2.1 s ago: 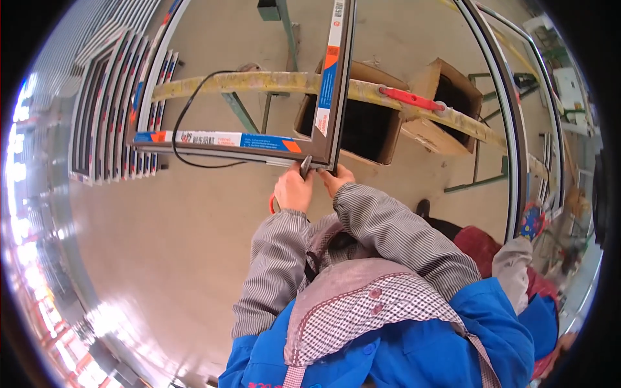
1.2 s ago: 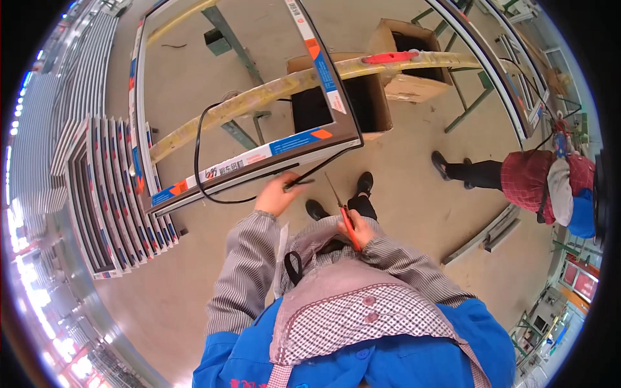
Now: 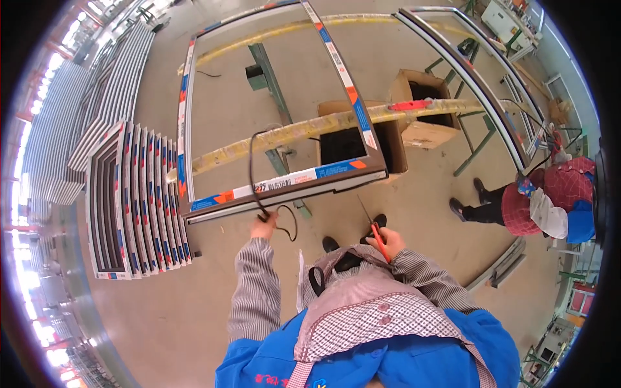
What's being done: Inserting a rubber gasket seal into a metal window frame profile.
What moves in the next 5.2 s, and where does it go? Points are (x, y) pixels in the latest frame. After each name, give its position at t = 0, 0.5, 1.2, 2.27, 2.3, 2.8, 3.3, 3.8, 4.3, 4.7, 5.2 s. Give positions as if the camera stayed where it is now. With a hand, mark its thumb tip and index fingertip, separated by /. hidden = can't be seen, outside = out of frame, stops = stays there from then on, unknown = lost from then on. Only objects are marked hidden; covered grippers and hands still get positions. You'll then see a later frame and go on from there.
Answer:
red-handled scissors: (376, 231) (391, 219) (387, 219) (378, 222) (378, 219) (378, 206) (376, 203) (372, 208) (328, 192) (324, 192) (353, 247)
black rubber gasket strip: (253, 184) (247, 101) (239, 138) (241, 154) stops
red gasket roller tool: (410, 105) (410, 105) (410, 105) (411, 109) (410, 109) (407, 166) (401, 168) (373, 174) (351, 179) (357, 176) (337, 185)
left hand: (278, 212)/(276, 216) (62, 89)/(86, 62) (168, 97)/(191, 98) (339, 205)/(346, 208) (343, 202)/(349, 206) (355, 186)/(357, 189) (355, 185)/(352, 189) (345, 190)/(347, 191) (328, 186)/(330, 192) (323, 186)/(328, 191) (315, 242)/(323, 238)
right hand: (371, 241)/(382, 239) (381, 228)/(389, 229) (379, 225)/(387, 228) (429, 114)/(418, 100) (430, 114)/(419, 101) (427, 161)/(409, 163) (418, 163)/(399, 167) (389, 166)/(372, 172) (370, 169)/(354, 173) (371, 170)/(354, 173) (358, 175)/(336, 182)

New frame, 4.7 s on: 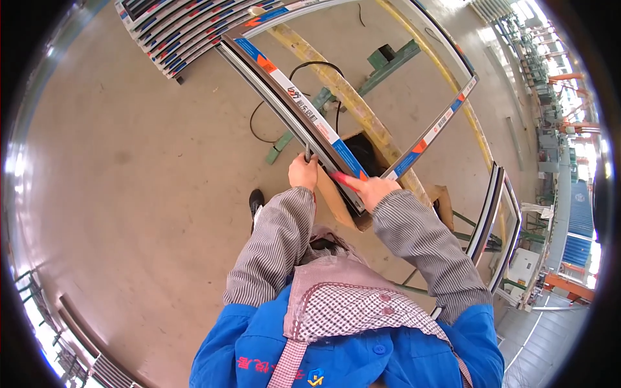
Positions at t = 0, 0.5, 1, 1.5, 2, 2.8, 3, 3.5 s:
red-handled scissors: (309, 159) (271, 217) (302, 214) (314, 228) (295, 203) (278, 158) (288, 165) (287, 192)
red gasket roller tool: (347, 180) (331, 167) (397, 241) (391, 276) (405, 300) (376, 316) (378, 318) (404, 306)
left hand: (314, 155)/(310, 162) (255, 178)/(263, 183) (309, 172)/(310, 176) (321, 202)/(322, 194) (318, 175)/(315, 180) (296, 142)/(297, 147) (305, 149)/(307, 156) (300, 173)/(295, 171)
right hand: (359, 192)/(347, 176) (349, 181)/(330, 163) (396, 263)/(391, 243) (359, 284)/(365, 277) (356, 273)/(358, 272) (332, 287)/(330, 287) (336, 290)/(334, 289) (359, 283)/(362, 283)

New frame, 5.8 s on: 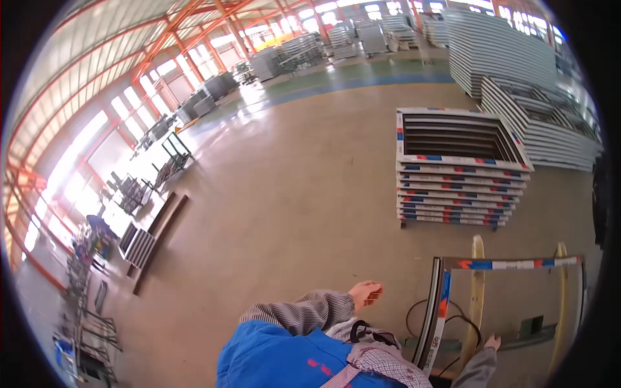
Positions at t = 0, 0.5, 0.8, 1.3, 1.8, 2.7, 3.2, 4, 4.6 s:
left hand: (377, 283)/(381, 285) (388, 219)/(392, 221) (383, 215)/(387, 216) (413, 262)/(417, 263) (391, 270)/(396, 270) (404, 285)/(411, 287) (394, 255)/(403, 255) (429, 284)/(448, 276) (427, 344)/(443, 339)
right hand: (491, 333)/(492, 332) (291, 319)/(281, 298) (263, 308)/(258, 293) (230, 289)/(229, 282) (231, 284)/(228, 278) (231, 243)/(238, 247) (370, 264)/(374, 251) (430, 348)/(431, 347) (345, 377)/(349, 375)

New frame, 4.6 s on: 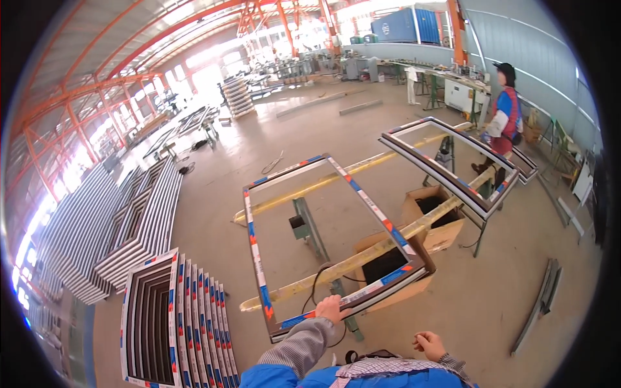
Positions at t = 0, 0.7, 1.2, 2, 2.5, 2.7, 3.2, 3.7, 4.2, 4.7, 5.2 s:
brown metal window frame with labeled tape: (320, 238) (320, 238) (320, 238) (320, 238) (320, 238) (320, 238) (373, 204) (419, 161) (461, 154) (459, 165) (451, 167)
brown metal window frame with labeled tape: (451, 160) (451, 160) (451, 160) (451, 160) (451, 160) (451, 160) (451, 160) (451, 160) (451, 160) (451, 160) (459, 175)
left hand: (349, 311)/(339, 302) (402, 278)/(385, 277) (411, 279)/(395, 280) (408, 283)/(396, 285) (409, 283)/(395, 285) (411, 281)/(396, 283) (426, 235)/(410, 235) (472, 178)/(463, 178) (501, 179)/(493, 176) (498, 190)/(491, 190) (492, 186)/(490, 194)
right hand: (419, 336)/(415, 337) (504, 320)/(499, 322) (530, 248)/(522, 251) (558, 119)/(556, 130) (533, 78)/(539, 91) (551, 115)/(556, 126) (556, 153)/(549, 154) (579, 214)/(576, 211) (575, 216)/(573, 214) (563, 198)/(561, 198) (556, 201)/(554, 201)

